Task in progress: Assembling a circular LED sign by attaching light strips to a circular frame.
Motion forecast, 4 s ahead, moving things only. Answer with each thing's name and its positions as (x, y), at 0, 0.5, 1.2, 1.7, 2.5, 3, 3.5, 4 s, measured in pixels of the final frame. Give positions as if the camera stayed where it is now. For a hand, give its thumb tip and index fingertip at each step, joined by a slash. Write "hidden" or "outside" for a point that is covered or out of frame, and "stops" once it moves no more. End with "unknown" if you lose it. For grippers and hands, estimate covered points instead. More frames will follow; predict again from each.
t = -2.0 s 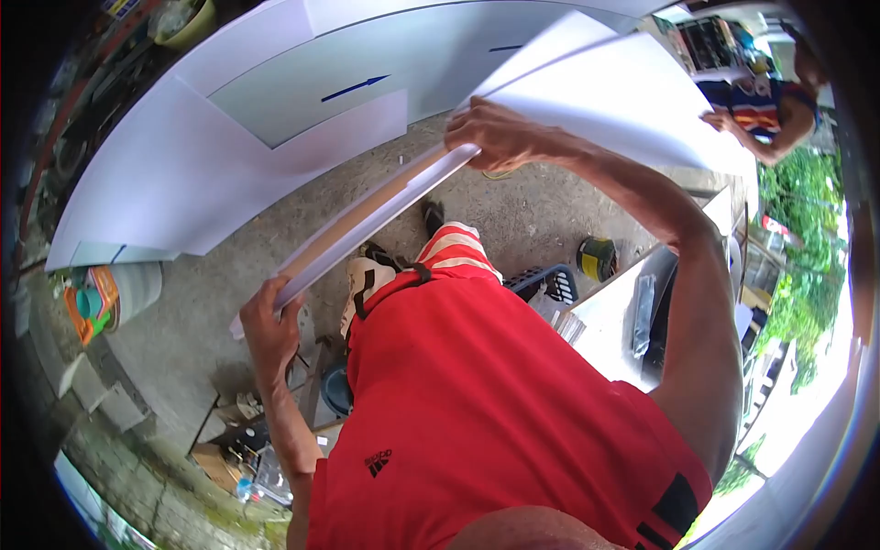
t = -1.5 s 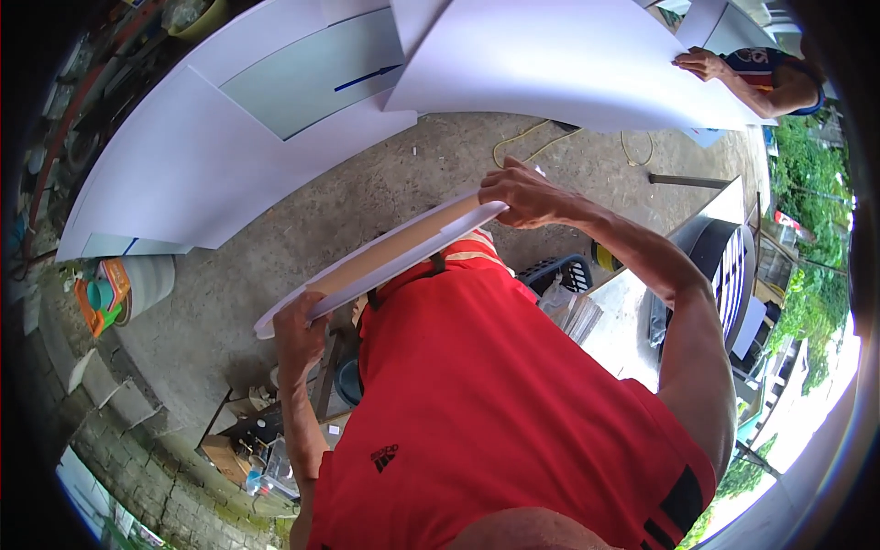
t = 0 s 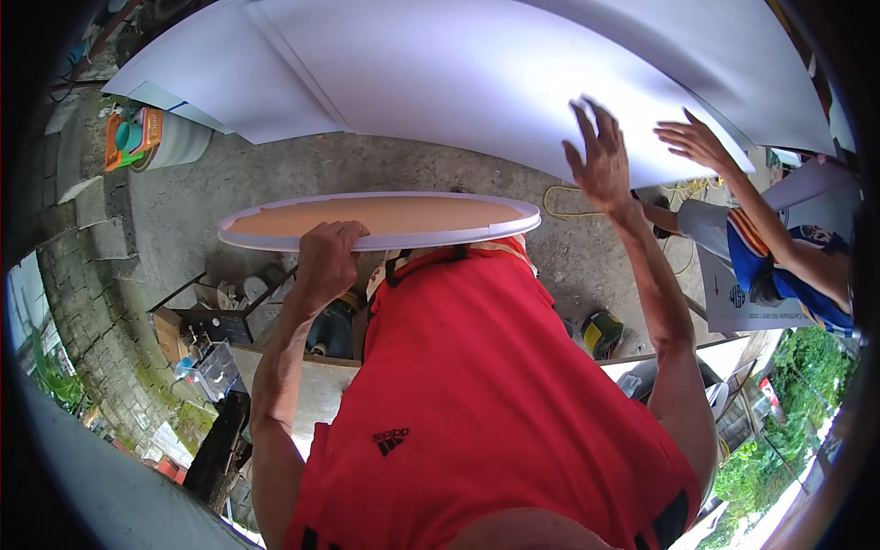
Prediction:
round brown panel with white rim: (381, 220) (406, 229) (419, 228) (414, 232) (410, 239) (402, 240) (406, 239) (408, 229)
large white plastic sheets: (481, 82) (501, 72) (520, 96) (520, 96) (520, 96) (520, 96) (477, 144) (470, 162)
left hand: (361, 244)/(362, 240) (351, 260)/(352, 257) (363, 247)/(359, 238) (360, 253)/(356, 244) (370, 264)/(366, 259) (368, 267)/(368, 261) (365, 269)/(369, 266) (375, 256)/(378, 254)
right hand: (570, 143)/(575, 106) (543, 97)/(549, 76) (505, 247)/(509, 224) (503, 256)/(506, 238) (506, 257)/(506, 237) (532, 86)/(542, 47) (487, 148)/(499, 140) (500, 183)/(509, 175)

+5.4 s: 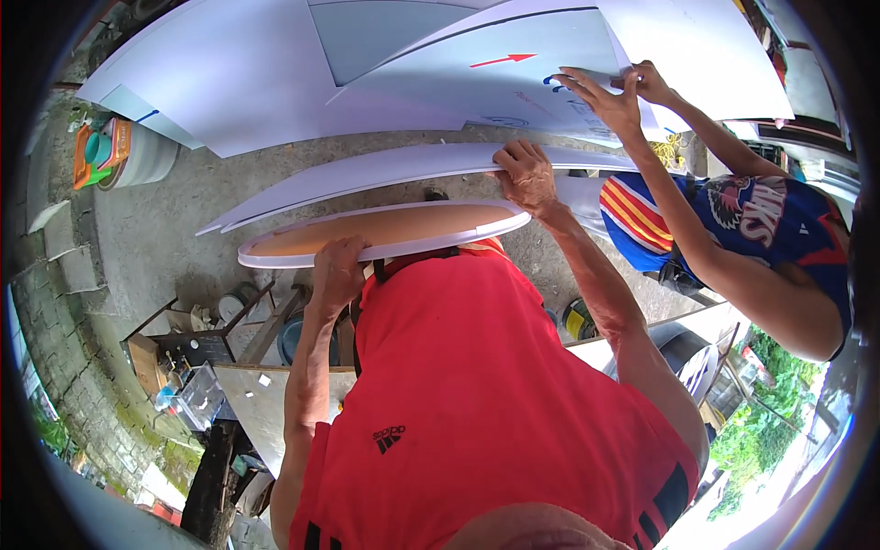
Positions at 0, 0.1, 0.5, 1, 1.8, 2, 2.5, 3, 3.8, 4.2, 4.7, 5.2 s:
round brown panel with white rim: (384, 231) (384, 231) (387, 233) (377, 235) (374, 235) (375, 237) (375, 234) (383, 232) (372, 233) (379, 220) (411, 166) (451, 109)
large white plastic sheets: (413, 165) (413, 165) (417, 164) (397, 168) (397, 178) (400, 187) (410, 185) (425, 171) (428, 95) (433, 93) (583, 105) (583, 105)
left hand: (363, 256)/(368, 249) (363, 258)/(368, 250) (366, 260)/(369, 254) (374, 256)/(371, 251) (381, 256)/(372, 249) (382, 257)/(376, 249) (380, 252)/(376, 247) (373, 250)/(372, 242) (372, 246)/(372, 238) (380, 227)/(381, 219) (402, 166)/(403, 159) (421, 90)/(425, 77)
right hand: (492, 174)/(500, 163) (493, 173)/(499, 162) (491, 174)/(494, 162) (492, 172)/(494, 160) (495, 181)/(494, 170) (499, 190)/(495, 179) (499, 185)/(497, 176) (493, 174)/(497, 163) (474, 52)/(479, 44) (465, 27)/(469, 15) (504, 41)/(505, 22) (580, 182)/(578, 176)

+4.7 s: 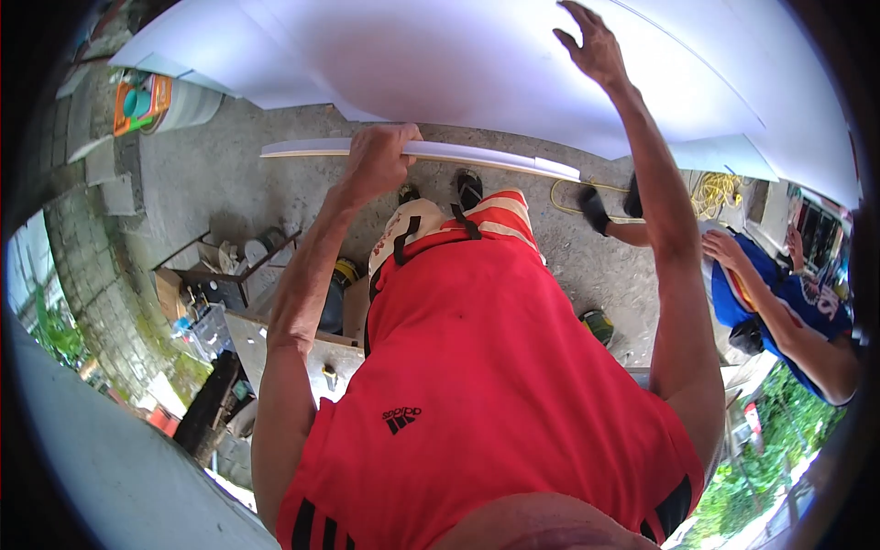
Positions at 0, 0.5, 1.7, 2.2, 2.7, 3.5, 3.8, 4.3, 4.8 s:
round brown panel with white rim: (424, 153) (479, 93) (353, 479) stops
bundle of wired LED strips: hidden hidden (432, 413) (419, 416) (420, 410) (415, 412) (410, 412) (388, 401) (391, 421)
left hand: (412, 153)/(414, 145) (450, 69)/(457, 54) (457, 49)/(480, 34) (482, 328)/(497, 342) (476, 371)/(483, 403) (476, 399)/(481, 404) (449, 415)/(452, 415) (389, 403)/(400, 415) (390, 415)/(392, 411)
right hand: (553, 24)/(557, 2) (620, 199)/(619, 192) (422, 326)/(425, 320) (420, 399)/(427, 415) (414, 389)/(426, 405) (419, 410)/(424, 411) (410, 429)/(408, 433) (366, 404)/(358, 393) (380, 431)/(378, 422)

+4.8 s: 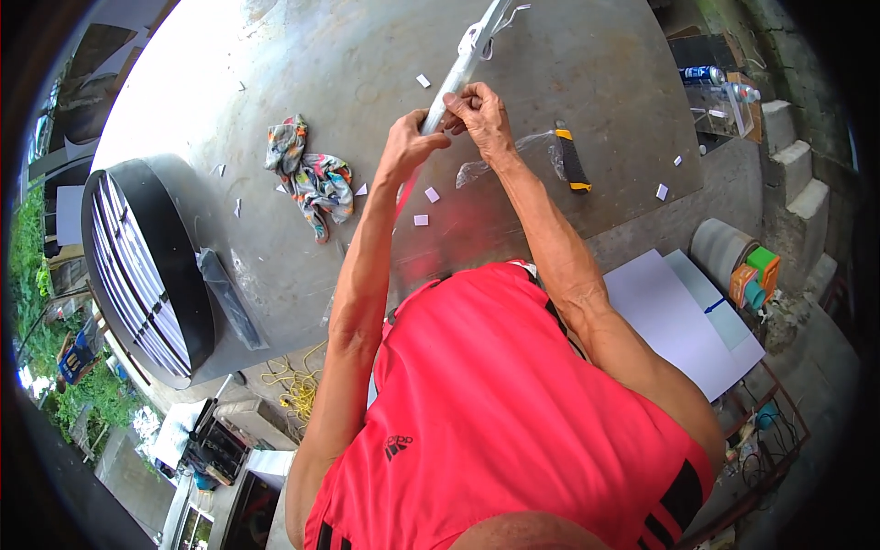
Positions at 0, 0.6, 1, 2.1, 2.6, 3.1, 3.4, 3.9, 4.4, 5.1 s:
bundle of wired LED strips: (433, 117) (406, 151) (387, 146) (423, 117) (397, 147) (392, 154) (394, 152) (387, 154) (319, 211) (319, 211)
multicolored rag: (309, 176) (309, 176) (309, 176) (309, 176) (309, 176) (309, 176) (309, 176) (309, 176) (309, 176) (407, 187)
left hand: (447, 140)/(437, 122) (412, 150)/(402, 158) (471, 112)/(439, 57) (493, 131)/(486, 83) (470, 111)/(442, 64) (420, 105)/(416, 107) (363, 81)/(363, 84) (308, 80)/(299, 76) (300, 212)/(291, 218) (126, 158)/(133, 155)
right hand: (445, 95)/(454, 98) (494, 80)/(501, 66) (496, 66)/(499, 39) outside (479, 106)/(476, 113) (459, 106)/(462, 95) (482, 121)/(485, 109) (528, 144)/(529, 135) (451, 204)/(454, 209) (431, 140)/(411, 120)

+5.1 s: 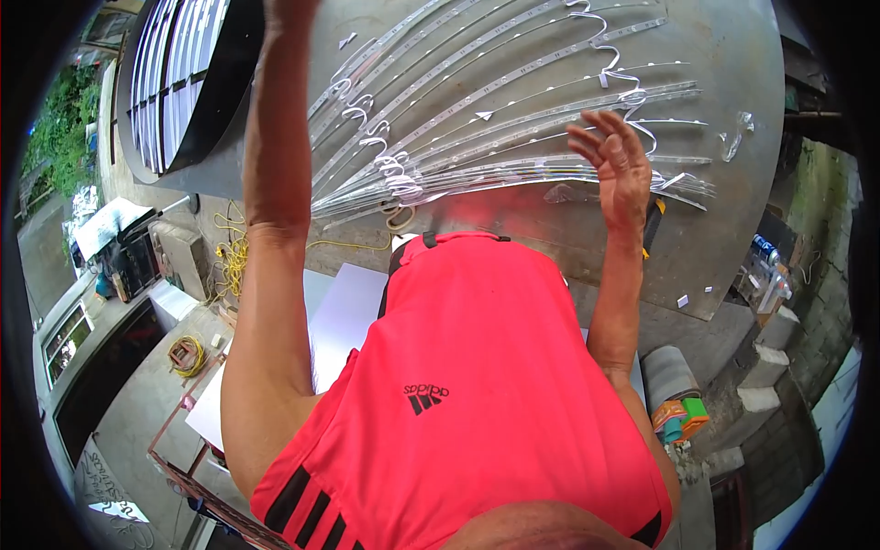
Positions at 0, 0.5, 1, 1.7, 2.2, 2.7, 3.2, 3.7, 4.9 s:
bundle of wired LED strips: (502, 110) (502, 110) (484, 126) (471, 65) (482, 70) (508, 83) (504, 77) (499, 74) (485, 93)
multicolored rag: (548, 150) (611, 230) (578, 233) (582, 221) (578, 219) (578, 233) stops
left hand: outside (449, 187)/(439, 159) (361, 194)/(364, 160) (365, 129)/(369, 107) (356, 127)/(351, 118) (385, 54)/(364, 37) (389, 33)/(382, 26) outside (418, 183)/(415, 174)
right hand: (616, 139)/(603, 109) (604, 250)/(606, 224) (597, 265)/(589, 250) (601, 259)/(597, 239) (598, 243)/(603, 221) (528, 172)/(526, 149) (525, 142)/(511, 126) (527, 140)/(508, 118) (553, 121)/(556, 125)

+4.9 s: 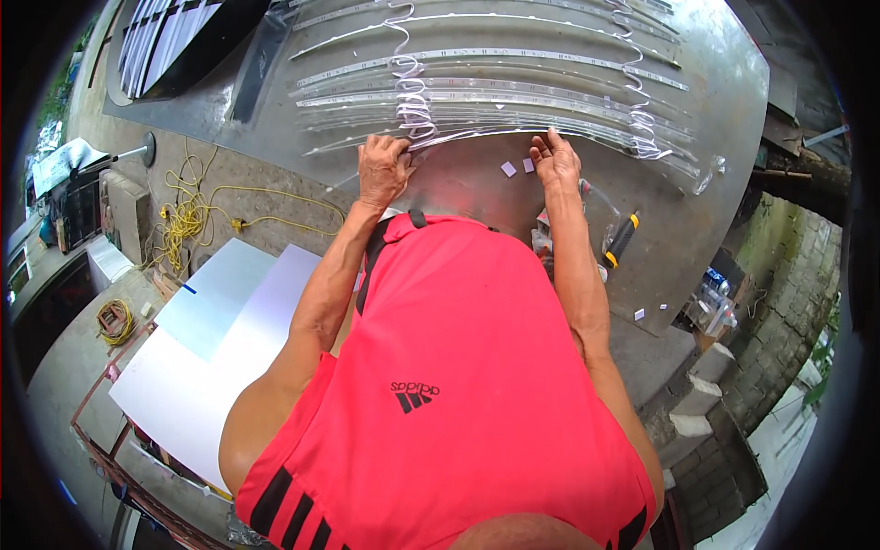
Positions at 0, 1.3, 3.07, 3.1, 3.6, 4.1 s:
bundle of wired LED strips: (509, 82) (526, 107) (536, 128) (536, 128) (515, 127) (499, 135)
left hand: (409, 157)/(409, 147) (392, 167)/(402, 164) (504, 152)/(511, 142) (491, 156)/(497, 145) (470, 193)/(469, 188) (469, 197)/(474, 190)
right hand: (550, 128)/(551, 133) (636, 148)/(625, 147) (623, 231)/(623, 225) (617, 230)/(620, 222) (590, 219)/(588, 210) (580, 221)/(578, 211)

